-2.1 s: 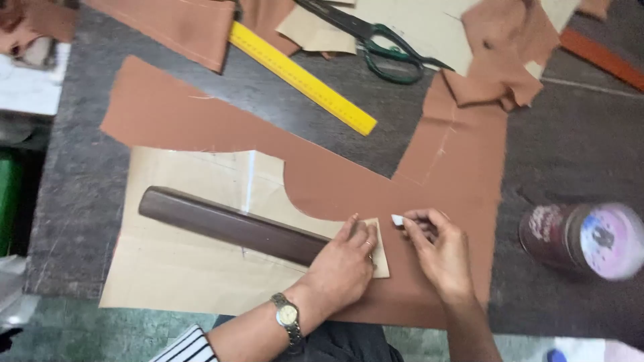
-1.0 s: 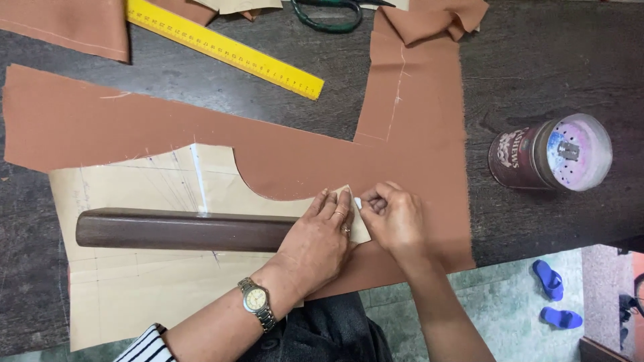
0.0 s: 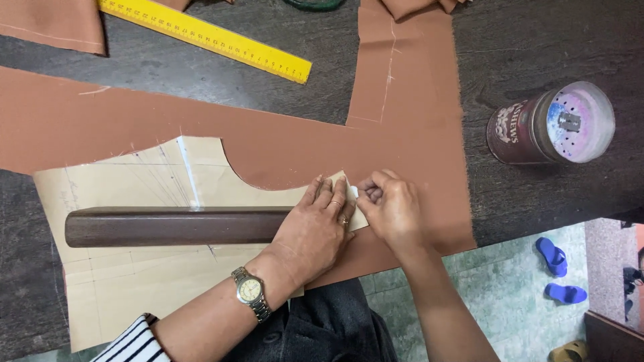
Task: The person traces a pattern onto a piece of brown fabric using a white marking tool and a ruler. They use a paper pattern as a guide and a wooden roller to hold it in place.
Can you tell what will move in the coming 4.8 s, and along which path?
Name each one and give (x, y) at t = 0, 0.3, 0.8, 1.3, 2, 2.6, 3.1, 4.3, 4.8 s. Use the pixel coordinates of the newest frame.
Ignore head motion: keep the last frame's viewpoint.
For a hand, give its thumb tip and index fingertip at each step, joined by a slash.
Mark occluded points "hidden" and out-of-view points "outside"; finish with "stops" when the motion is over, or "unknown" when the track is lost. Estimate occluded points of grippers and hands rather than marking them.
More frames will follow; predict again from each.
white tailor's chalk: (354, 192) (365, 204) (360, 201) (372, 220) (367, 219) (386, 242) (397, 241) (369, 229) (369, 231)
left hand: (351, 235)/(351, 202) (350, 236)/(351, 206) (353, 239)/(356, 216) (355, 244)/(355, 218) (356, 251)/(360, 226) (354, 251)/(358, 227) (344, 220)/(348, 223) (358, 216)/(352, 214) (356, 210)/(353, 212)
right hand: (362, 197)/(361, 191) (370, 211)/(370, 205) (366, 209)/(364, 202) (379, 228)/(381, 221) (376, 227)/(374, 220) (395, 249)/(392, 236) (395, 245)/(397, 233) (372, 235)/(375, 227) (373, 235)/(374, 228)

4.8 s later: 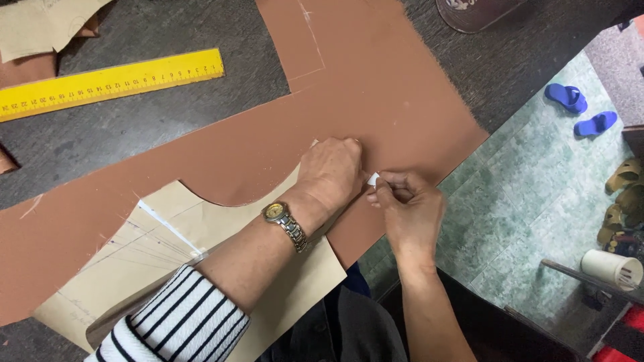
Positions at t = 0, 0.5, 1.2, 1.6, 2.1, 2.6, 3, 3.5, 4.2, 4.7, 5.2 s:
white tailor's chalk: (374, 180) (371, 179) (375, 181) (370, 181) (356, 204) (365, 193) (362, 192) (344, 217) (351, 207) (338, 229) (344, 216)
left hand: (351, 168)/(350, 171) (350, 168)/(349, 172) (354, 169)/(351, 168) (351, 168)/(350, 167) (360, 174)/(351, 168) (347, 187)/(357, 187) (344, 189)/(358, 190) (343, 187)/(360, 189) (338, 206)/(359, 189) (336, 210)/(359, 189) (343, 197)/(363, 184)
right hand: (380, 182)/(378, 175) (379, 183)/(375, 175) (383, 185)/(379, 175) (380, 186)/(378, 177) (366, 208)/(359, 197) (373, 194)/(369, 188) (373, 195)/(368, 188) (355, 223)/(349, 214) (361, 211)/(357, 204) (345, 234)/(340, 223) (354, 221)/(350, 212)

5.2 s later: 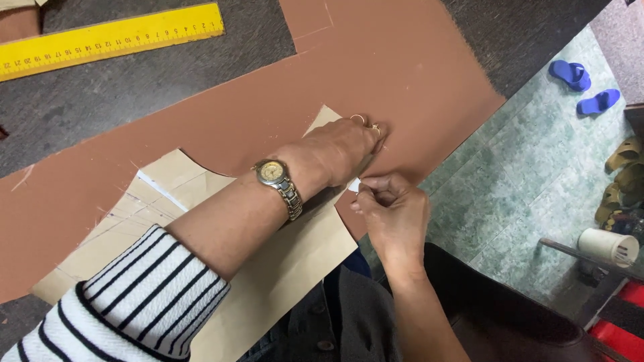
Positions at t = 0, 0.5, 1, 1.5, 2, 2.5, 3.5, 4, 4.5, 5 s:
white tailor's chalk: (354, 185) (341, 203) (350, 196) (358, 199) (345, 209) (338, 208) (346, 200) (337, 208) (346, 197) (352, 204)
left hand: (351, 168)/(372, 154) (352, 163)/(372, 153) (344, 169)/(370, 155) (314, 257)/(329, 217) (308, 250)/(324, 207) (312, 249)/(326, 206) (311, 249)/(329, 206) (311, 249)/(327, 205) (310, 247)/(328, 205) (305, 251)/(326, 210)
right hand: (364, 191)/(360, 182) (347, 208)/(342, 200) (357, 201)/(357, 193) (361, 202)/(360, 201) (352, 208)/(354, 231) (348, 213)/(348, 235) (352, 197)/(352, 211) (348, 210)/(350, 235) (353, 194)/(355, 215) (355, 208)/(356, 199)

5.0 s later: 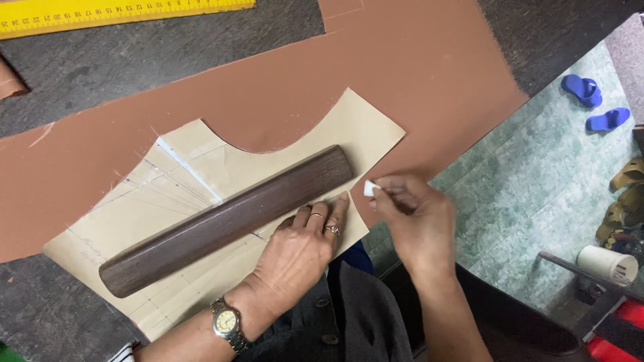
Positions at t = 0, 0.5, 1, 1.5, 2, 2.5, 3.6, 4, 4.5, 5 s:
white tailor's chalk: (370, 188) (355, 194) (359, 208) (359, 205) (369, 225) (365, 216) (367, 224) (383, 241) (430, 231) (474, 138)
left hand: (316, 234)/(342, 193) (325, 235)/(343, 195) (324, 233)/(344, 191) (328, 241)/(355, 206) (332, 248)/(359, 213) (336, 250)/(362, 218) (338, 252)/(363, 222) (336, 252)/(361, 224) (314, 266)/(354, 238) (227, 263)/(221, 251)
right hand: (373, 192)/(375, 183) (359, 194)/(357, 192) (368, 213)/(366, 216) (365, 207)/(360, 202) (381, 229)/(381, 233) (375, 218)/(370, 222) (381, 230)/(377, 230) (399, 250)/(394, 253) (440, 239)/(435, 213) (488, 137)/(478, 135)

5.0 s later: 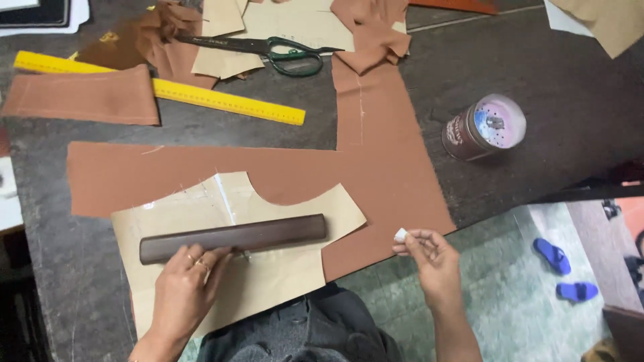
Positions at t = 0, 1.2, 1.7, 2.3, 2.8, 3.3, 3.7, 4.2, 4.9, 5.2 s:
white tailor's chalk: (401, 235) (404, 206) (398, 207) (357, 218) (326, 232) (304, 234) (296, 227) (279, 162) (251, 122) (252, 120)
dark brown wooden bar: (234, 238) (237, 236) (243, 237) (249, 237) stops
left hand: (226, 256)/(226, 248) (234, 252)/(256, 217) (226, 254)/(212, 224) (164, 298)/(166, 278) (228, 303)/(229, 267) (237, 295)/(246, 262) (237, 293)/(245, 260) stops
right hand: (408, 236)/(405, 235) (411, 208)/(410, 207) (403, 211)/(398, 205) (359, 220)/(359, 219) (325, 233)/(327, 232) (301, 236)/(302, 236) (293, 228)/(294, 228) (278, 162)/(280, 161) (248, 119)/(249, 116) (235, 215)/(233, 199)

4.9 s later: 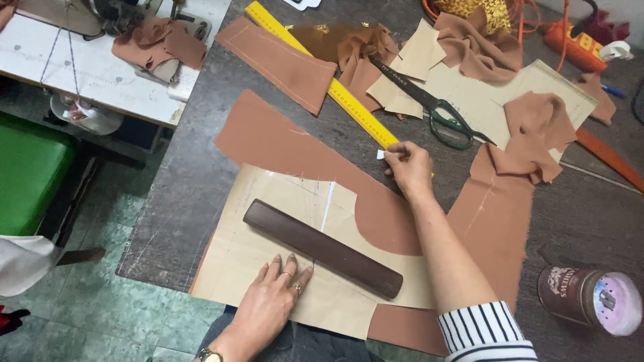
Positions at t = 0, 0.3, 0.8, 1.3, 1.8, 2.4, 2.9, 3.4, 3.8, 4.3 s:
dark brown wooden bar: (322, 248) (322, 248) (326, 248) (330, 244) (339, 237) stops
left hand: (289, 292)/(309, 266) (291, 292)/(313, 266) (282, 294)/(305, 267) (297, 303)/(314, 271) (297, 304)/(314, 271) (297, 304)/(315, 270) (267, 283)/(279, 256) (55, 199)/(22, 235) (54, 234)/(30, 274) (17, 272)/outside
right hand: (386, 154)/(388, 151) (340, 231)/(345, 216) (319, 265)/(328, 230) (320, 258)/(334, 231) (327, 252)/(344, 228) (321, 251)/(341, 222) (348, 237)/(350, 230) (321, 278)/(320, 273) (320, 330)/(320, 322) (280, 335)/(277, 329)

